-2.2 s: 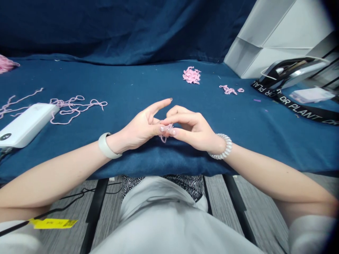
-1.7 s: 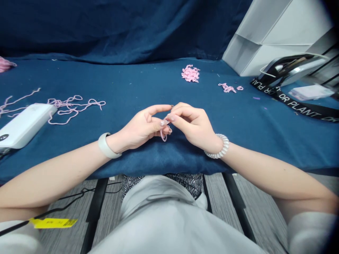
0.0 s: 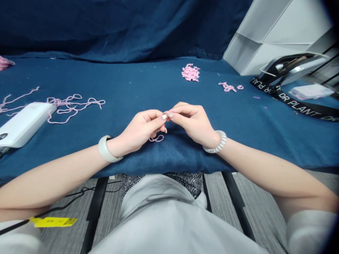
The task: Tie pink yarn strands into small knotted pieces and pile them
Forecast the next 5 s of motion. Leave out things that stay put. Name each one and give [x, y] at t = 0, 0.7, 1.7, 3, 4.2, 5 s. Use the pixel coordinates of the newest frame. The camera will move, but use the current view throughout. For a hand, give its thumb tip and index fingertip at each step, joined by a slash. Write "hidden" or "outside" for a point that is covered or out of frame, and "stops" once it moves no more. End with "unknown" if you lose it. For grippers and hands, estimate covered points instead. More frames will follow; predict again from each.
pink yarn strand: [162, 124] [167, 120] [173, 114] [166, 117] [165, 126] [166, 123]
left hand: [172, 119]/[165, 127] [172, 121]/[171, 127] [169, 130]/[161, 135] [166, 112]/[162, 116] [171, 120]/[167, 125] [166, 111]/[163, 115]
right hand: [167, 116]/[166, 118] [169, 108]/[171, 115] [182, 91]/[185, 101] [171, 109]/[173, 115] [167, 117]/[170, 119] [181, 103]/[184, 110]

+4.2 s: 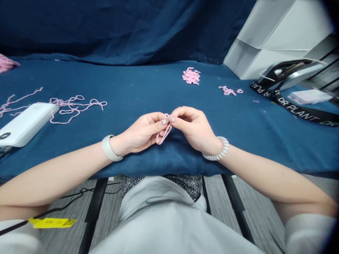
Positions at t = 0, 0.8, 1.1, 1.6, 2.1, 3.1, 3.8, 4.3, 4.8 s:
left hand: [172, 122]/[169, 127] [167, 113]/[164, 117] [168, 114]/[163, 119] [169, 113]/[163, 118] [175, 120]/[168, 123] [178, 133]/[170, 131] [175, 123]/[169, 121] [177, 131]/[171, 130] [178, 133]/[175, 137]
right hand: [169, 119]/[172, 121] [182, 106]/[185, 113] [179, 110]/[184, 116] [172, 118]/[179, 120] [170, 117]/[170, 121] [164, 135]/[157, 121] [170, 117]/[167, 126] [168, 119]/[168, 125] [166, 122]/[169, 130]

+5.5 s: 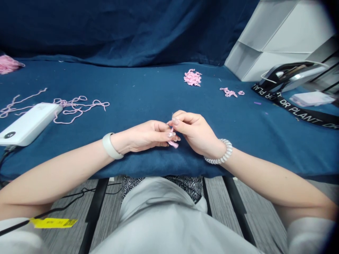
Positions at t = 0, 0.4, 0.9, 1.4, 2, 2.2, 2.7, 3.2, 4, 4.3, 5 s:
pink yarn strand: [173, 138] [174, 122] [176, 126] [172, 129] [168, 120] [168, 117] [165, 115] [169, 120] [169, 133] [169, 130] [169, 126]
left hand: [177, 138]/[172, 143] [174, 127]/[176, 130] [173, 139]/[171, 139] [172, 146]/[174, 148] [165, 128]/[172, 131] [168, 126]/[170, 126] [164, 115]/[163, 111] [173, 121]/[161, 118] [179, 141]/[171, 139] [179, 134]/[169, 133] [176, 129]/[166, 129]
right hand: [170, 123]/[171, 130] [177, 112]/[176, 119] [176, 111]/[175, 115] [167, 123]/[169, 127] [165, 122]/[172, 127] [166, 120]/[173, 125] [170, 114]/[175, 122] [173, 114]/[174, 120] [166, 134]/[166, 128] [180, 106]/[170, 116] [169, 120]/[175, 131]

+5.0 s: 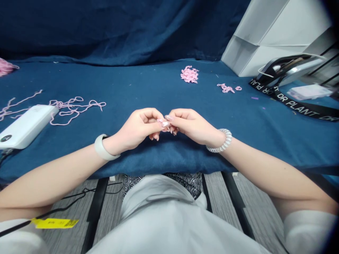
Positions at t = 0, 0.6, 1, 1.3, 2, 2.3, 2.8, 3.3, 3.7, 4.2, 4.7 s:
pink yarn strand: [165, 124] [163, 119] [164, 122] [164, 125] [165, 130] [166, 136] [165, 142] [165, 146] [162, 153] [158, 154] [168, 124]
left hand: [171, 127]/[162, 127] [168, 118]/[162, 122] [170, 121]/[163, 125] [169, 123]/[162, 124] [168, 132]/[164, 130] [170, 138]/[166, 136] [169, 140]/[168, 141] [166, 123]/[167, 134] [169, 126]/[170, 140] [165, 122]/[162, 124] [172, 126]/[168, 126]
right hand: [164, 118]/[171, 128] [168, 119]/[169, 125] [170, 124]/[171, 131] [167, 129]/[171, 133] [169, 131]/[171, 130] [168, 136]/[172, 134] [165, 141]/[173, 140] [165, 147]/[168, 146] [164, 153]/[165, 155] [160, 153]/[168, 156] [168, 125]/[175, 130]

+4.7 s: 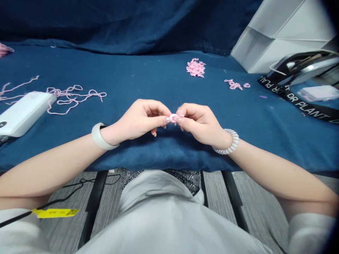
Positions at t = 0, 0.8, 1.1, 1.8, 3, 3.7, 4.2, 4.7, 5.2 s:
pink yarn strand: [173, 119] [175, 120] [174, 121] [173, 120] [174, 115] [172, 117] [171, 117] [170, 116] [169, 110]
left hand: [176, 121]/[172, 121] [172, 124]/[174, 123] [172, 126]/[172, 125] [173, 124]/[169, 125] [168, 118]/[168, 120] [166, 121]/[169, 114] [169, 119]/[168, 119] [165, 112]/[163, 117] [163, 109]/[165, 102]
right hand: [173, 119]/[180, 125] [172, 122]/[182, 127] [171, 125]/[180, 129] [172, 117]/[176, 124] [175, 106]/[177, 121] [170, 119]/[176, 125] [169, 122]/[174, 126] [171, 114]/[176, 124] [172, 111]/[177, 119]

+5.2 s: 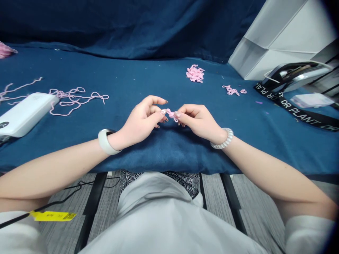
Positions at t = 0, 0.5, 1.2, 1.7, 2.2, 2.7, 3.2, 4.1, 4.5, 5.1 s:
pink yarn strand: [170, 114] [183, 100] [196, 72] [198, 75] [198, 75] hidden hidden hidden hidden hidden
pink yarn strand: [93, 96] [93, 96] [93, 96] [93, 96] [96, 98] [127, 85] [136, 87] [164, 102] [175, 105] [178, 116]
left hand: [165, 112]/[166, 105] [168, 117]/[169, 112] [171, 127]/[175, 123] [154, 109]/[153, 108] [101, 100]/[97, 98] [133, 77]/[130, 73] [132, 76]/[133, 71] [136, 52]/[139, 70] [159, 80]/[165, 80] [167, 100]/[168, 93]
right hand: [173, 114]/[178, 123] [184, 101]/[187, 107] [197, 71]/[196, 77] [199, 76]/[208, 68] [198, 77]/[205, 71] [159, 59]/[157, 61] [139, 83]/[143, 90] [175, 120]/[177, 129] [187, 105]/[188, 108] [185, 114]/[184, 116]

